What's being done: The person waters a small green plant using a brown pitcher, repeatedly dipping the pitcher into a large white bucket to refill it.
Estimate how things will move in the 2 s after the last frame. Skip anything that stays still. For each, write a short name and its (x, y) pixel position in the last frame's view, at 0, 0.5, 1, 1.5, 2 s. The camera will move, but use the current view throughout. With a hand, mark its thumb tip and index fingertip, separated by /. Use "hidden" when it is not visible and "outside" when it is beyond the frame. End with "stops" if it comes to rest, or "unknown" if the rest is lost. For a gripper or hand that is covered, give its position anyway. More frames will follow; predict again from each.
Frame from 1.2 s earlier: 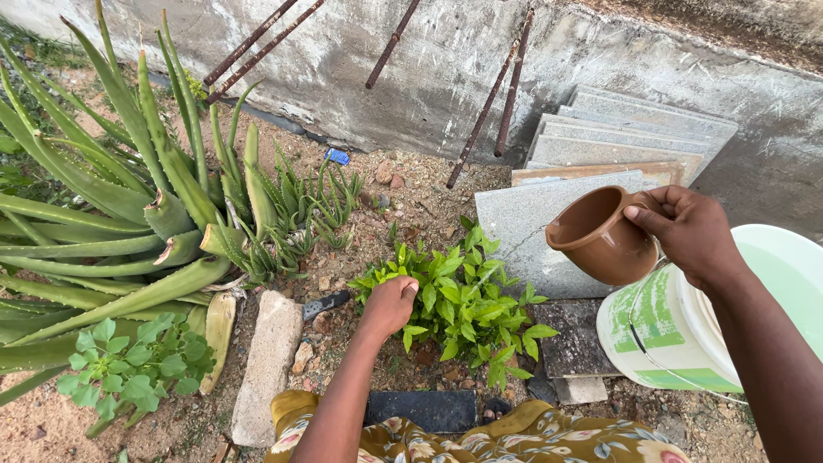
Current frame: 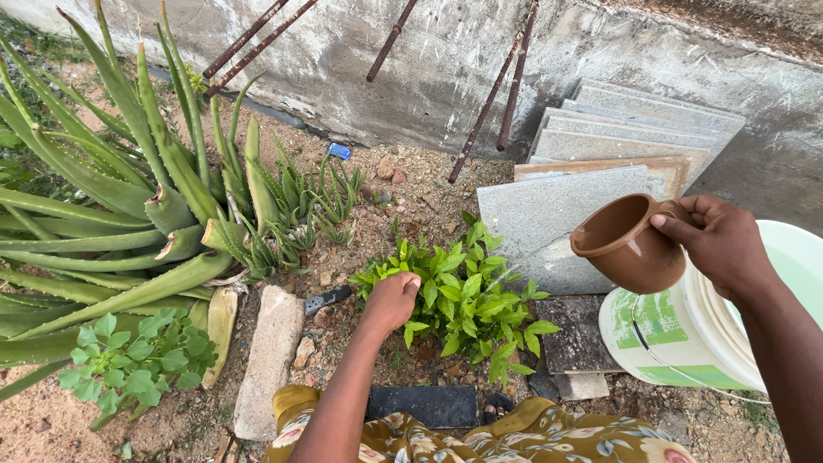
brown pitcher: (631, 244) (601, 233) (553, 203) (506, 171) (530, 189)
right hand: (661, 219)/(665, 214) (628, 209)/(630, 203) (572, 177)/(577, 172) (522, 143)/(528, 137) (545, 160)/(551, 156)

